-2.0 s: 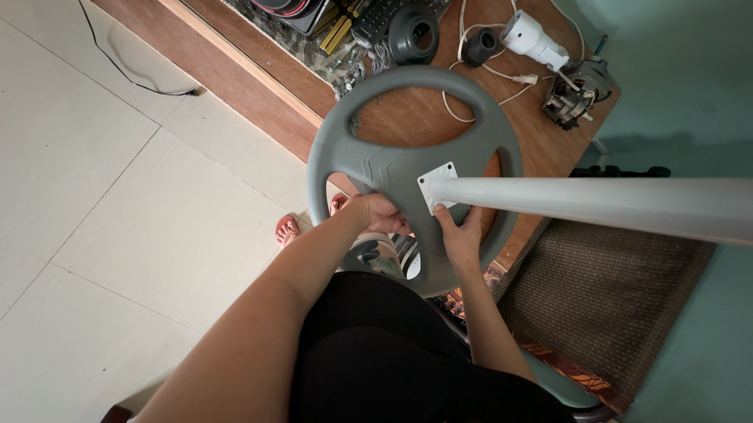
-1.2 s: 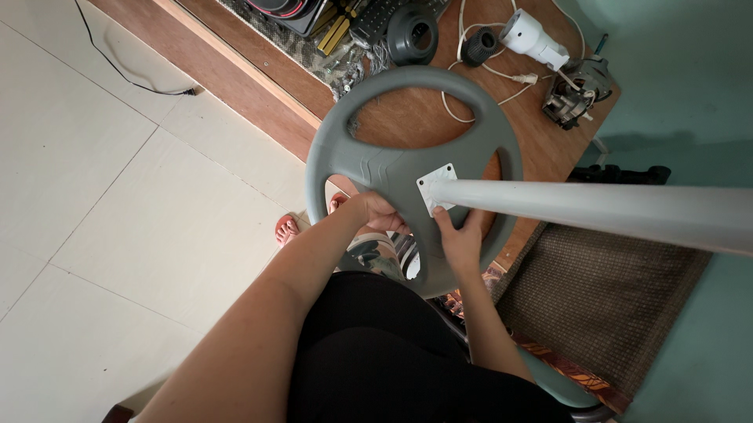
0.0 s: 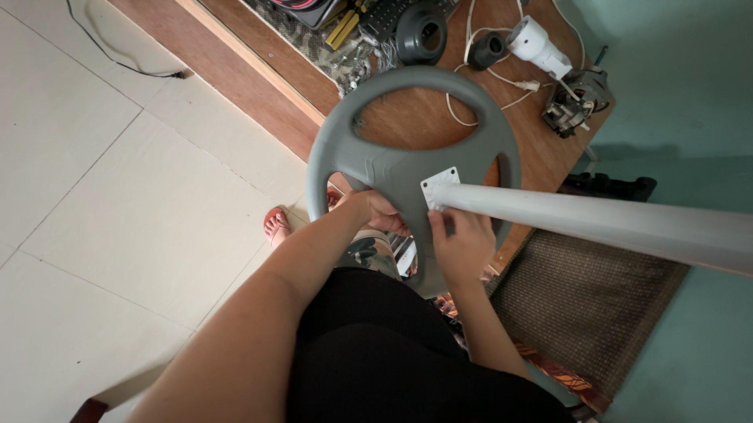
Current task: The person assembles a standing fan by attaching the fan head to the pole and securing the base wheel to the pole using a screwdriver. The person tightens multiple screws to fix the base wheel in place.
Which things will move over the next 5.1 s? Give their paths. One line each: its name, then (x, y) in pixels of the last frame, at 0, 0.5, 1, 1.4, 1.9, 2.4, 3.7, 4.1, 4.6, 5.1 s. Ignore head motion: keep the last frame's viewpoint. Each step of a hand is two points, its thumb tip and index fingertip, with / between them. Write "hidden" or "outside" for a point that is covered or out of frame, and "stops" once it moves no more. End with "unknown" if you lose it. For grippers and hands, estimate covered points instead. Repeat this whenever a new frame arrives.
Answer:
white fan pole: (594, 217) (594, 216) (595, 211) (597, 210) (597, 209) (598, 206) (598, 208) (599, 206) (600, 207) (608, 209)
right hand: (432, 212)/(444, 215) (432, 217)/(440, 213) (431, 211)/(440, 210) (432, 211)/(440, 210) (430, 210)/(441, 215) (428, 211)/(439, 208) (431, 210)/(438, 208) (430, 207)/(438, 212) (427, 209)/(436, 208) (390, 166)/(404, 177)

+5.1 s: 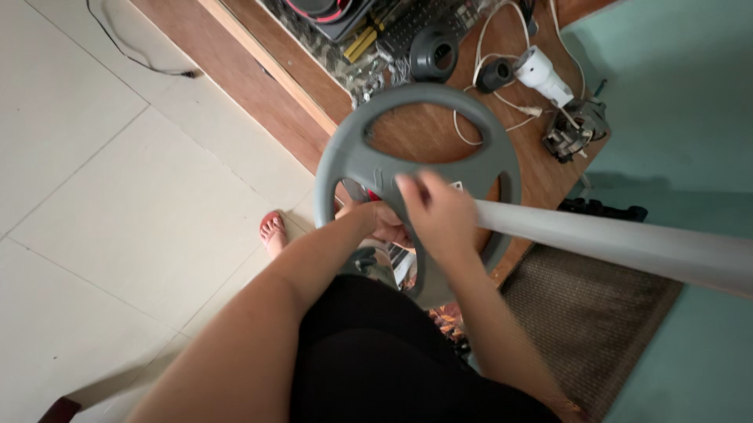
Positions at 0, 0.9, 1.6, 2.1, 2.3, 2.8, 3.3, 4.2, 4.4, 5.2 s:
gray wheel-shaped fan base: (414, 182) (421, 200) (423, 194) (428, 191) (427, 191) (433, 189) stops
white fan pole: (606, 239) (598, 259) (601, 242) (600, 241) (597, 240) (613, 245) (630, 238) stops
yellow and black screwdriver: (364, 45) (419, 28) (556, 317) (573, 325) (579, 325) (576, 368) (561, 314) (579, 336) (557, 344) (582, 358)
small metal screw: hidden hidden (439, 230) (454, 233) (454, 233) (446, 227) stops
left hand: (427, 221)/(432, 228) (428, 229)/(436, 234) (429, 225)/(435, 228) (434, 224)/(440, 226) (434, 225)/(439, 228) (438, 219)/(447, 221) stops
right hand: (405, 186)/(416, 197) (416, 43)/(410, 33) (606, 356)/(610, 342) (618, 358)/(618, 348) (622, 355)/(620, 345) (606, 391)/(608, 371) (584, 347)/(584, 322) (608, 365)/(608, 350) (589, 368)/(585, 352) (625, 388)/(616, 377)

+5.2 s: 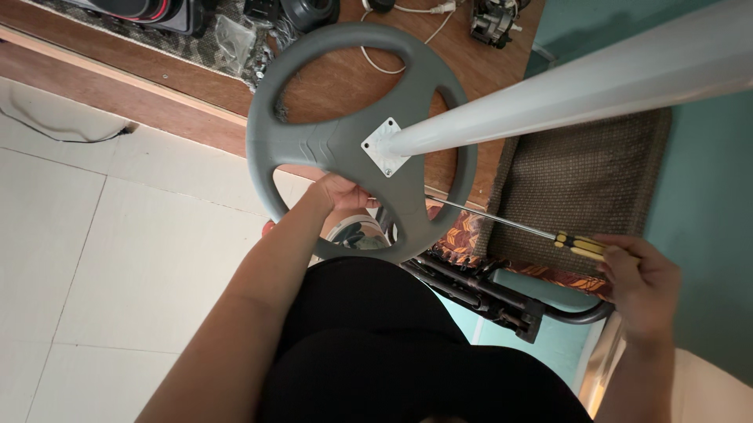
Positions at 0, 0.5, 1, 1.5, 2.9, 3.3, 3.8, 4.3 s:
white fan pole: (565, 95) (549, 93) (540, 90) (537, 87) (526, 96) (523, 98) (523, 97) (530, 98)
yellow and black screwdriver: (565, 240) (476, 253) (445, 277) (469, 289) (520, 231) (517, 226) (505, 210) (452, 192)
small metal screw: (388, 172) (389, 171) (388, 170) (386, 164) (386, 167) (376, 171) (367, 173) (347, 185)
left hand: (381, 171)/(390, 170) (377, 172)/(382, 174) (377, 170)/(374, 170) (374, 164)/(370, 164) (369, 160)/(377, 168) stops
right hand: (612, 250)/(601, 243) (502, 269)/(502, 255) (455, 297)/(455, 285) (485, 306)/(487, 294) (565, 247)/(555, 233) (560, 243)/(553, 227) (542, 223)/(543, 202) (491, 214)/(473, 187)

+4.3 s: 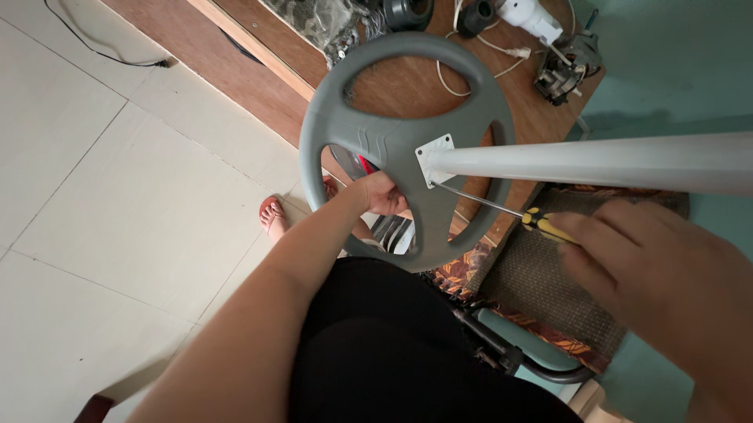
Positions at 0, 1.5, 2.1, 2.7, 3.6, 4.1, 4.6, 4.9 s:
white fan pole: (591, 162) (591, 164) (590, 170) (589, 172) (590, 162) (509, 136) (473, 119) (464, 114)
yellow and black screwdriver: (535, 220) (524, 212) (525, 216) (533, 219) (539, 207) (538, 171) (542, 183) (550, 185)
small metal screw: (432, 183) (421, 186) (420, 186) (420, 187) (437, 179) (485, 171) (492, 189) (497, 202)
left hand: (417, 173)/(422, 183) (411, 183)/(415, 187) (414, 185)/(421, 186) (415, 183)/(423, 187) (420, 180)/(430, 184) (422, 166)/(431, 173) (413, 153)/(430, 168) (412, 149)/(430, 164)
right hand: (568, 251)/(559, 220) (566, 245)/(591, 208) (574, 247)/(583, 216) (574, 255)/(593, 223) (576, 237)/(598, 208) (566, 193)/(589, 164) (571, 196)/(591, 188) (570, 182)/(585, 183)

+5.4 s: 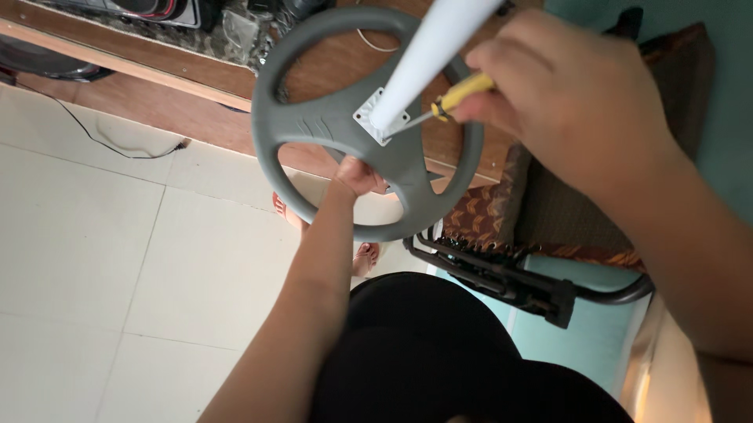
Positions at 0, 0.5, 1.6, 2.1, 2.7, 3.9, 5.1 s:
white fan pole: (441, 35) (483, 20) (489, 8) (492, 1) (496, 2) outside outside
yellow and black screwdriver: (444, 108) (439, 117) (433, 106) (428, 107) (437, 102) (423, 107) (423, 115)
small metal screw: (384, 139) (372, 139) (371, 142) (370, 142) (371, 143) (359, 145) (360, 148)
right hand: (458, 116)/(478, 64) (484, 144)/(496, 87) (459, 108)/(467, 61) (463, 109)/(473, 60) (485, 100)/(495, 53) (454, 96)/(459, 54) (467, 108)/(452, 86)

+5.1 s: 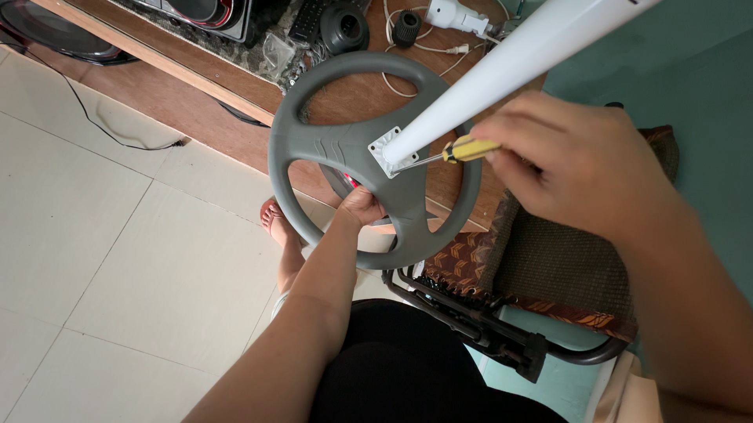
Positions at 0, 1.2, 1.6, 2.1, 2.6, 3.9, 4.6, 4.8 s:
white fan pole: (518, 61) (526, 60) (526, 61) (526, 62) (519, 64) (458, 56) (451, 46) (454, 32)
yellow and black screwdriver: (453, 153) (456, 156) (465, 147) (473, 149) (466, 146) (470, 122) (458, 129) (466, 117)
small metal screw: (392, 172) (391, 172) (392, 171) (393, 171) (392, 171) (418, 153) (411, 157) (429, 154)
left hand: (385, 176)/(396, 174) (386, 177)/(397, 177) (385, 175)/(398, 176) (386, 175)/(399, 175) (385, 172)/(399, 173) (362, 164)/(380, 156) (367, 156)/(388, 149) (362, 157)/(381, 149)
right hand: (491, 153)/(482, 133) (495, 168)/(488, 146) (492, 147)/(526, 119) (500, 150)/(527, 110) (503, 149)/(501, 115) (485, 124)/(511, 83) (475, 134)/(508, 109) (464, 113)/(478, 91)

